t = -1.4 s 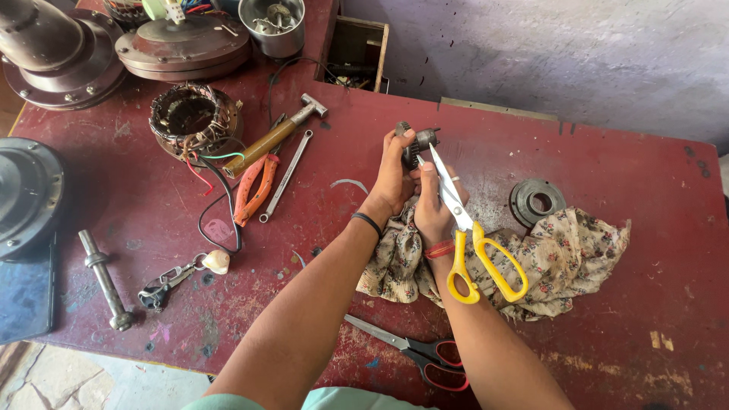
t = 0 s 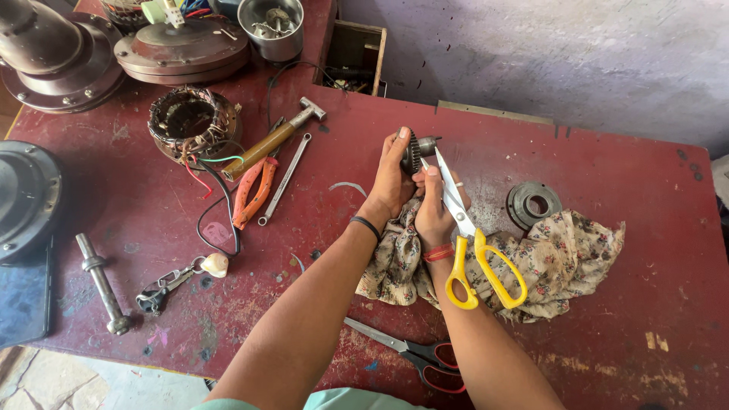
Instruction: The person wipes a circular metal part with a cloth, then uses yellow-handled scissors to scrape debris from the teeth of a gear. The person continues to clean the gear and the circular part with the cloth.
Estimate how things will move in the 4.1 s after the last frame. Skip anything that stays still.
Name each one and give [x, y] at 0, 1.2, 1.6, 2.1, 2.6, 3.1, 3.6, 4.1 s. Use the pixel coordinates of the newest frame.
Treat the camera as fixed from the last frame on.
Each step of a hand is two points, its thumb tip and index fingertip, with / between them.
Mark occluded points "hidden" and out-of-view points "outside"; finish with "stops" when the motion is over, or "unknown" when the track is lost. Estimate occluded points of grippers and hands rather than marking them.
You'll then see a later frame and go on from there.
dark metal gear with shaft: [418, 150] [400, 148] [405, 152] [407, 162] [409, 159] [415, 148] [403, 141] [410, 143]
yellow-handled scissors: [470, 236] [472, 304] [521, 279] [501, 290] [467, 263] [467, 247] [463, 228] [459, 231]
left hand: [400, 130]/[409, 136] [370, 129]/[405, 147] [378, 132]/[414, 149] [388, 138]/[412, 146] [380, 137]/[413, 132] [385, 130]/[428, 138] [372, 124]/[419, 141] [383, 124]/[417, 148]
right hand: [434, 170]/[425, 171] [440, 246]/[441, 246] [452, 243]/[454, 245] [457, 210]/[450, 208] [441, 191]/[436, 190] [435, 179]/[426, 176] [419, 163]/[420, 161] [415, 166]/[419, 157]

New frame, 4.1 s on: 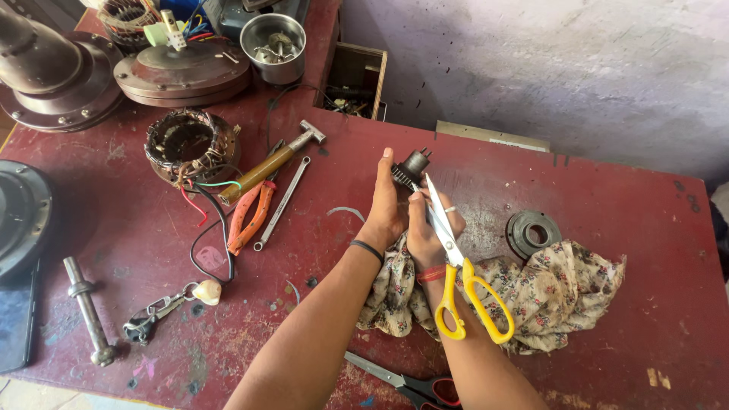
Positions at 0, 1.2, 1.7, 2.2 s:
yellow-handled scissors: [459, 263] [440, 271] [430, 269] [451, 268]
left hand: [384, 152]/[418, 176] [397, 155]/[417, 168] [407, 159]/[407, 164] [401, 158]/[406, 163]
right hand: [415, 195]/[420, 186] [419, 193]/[421, 200] [422, 193]/[422, 203] [429, 190]/[427, 197]

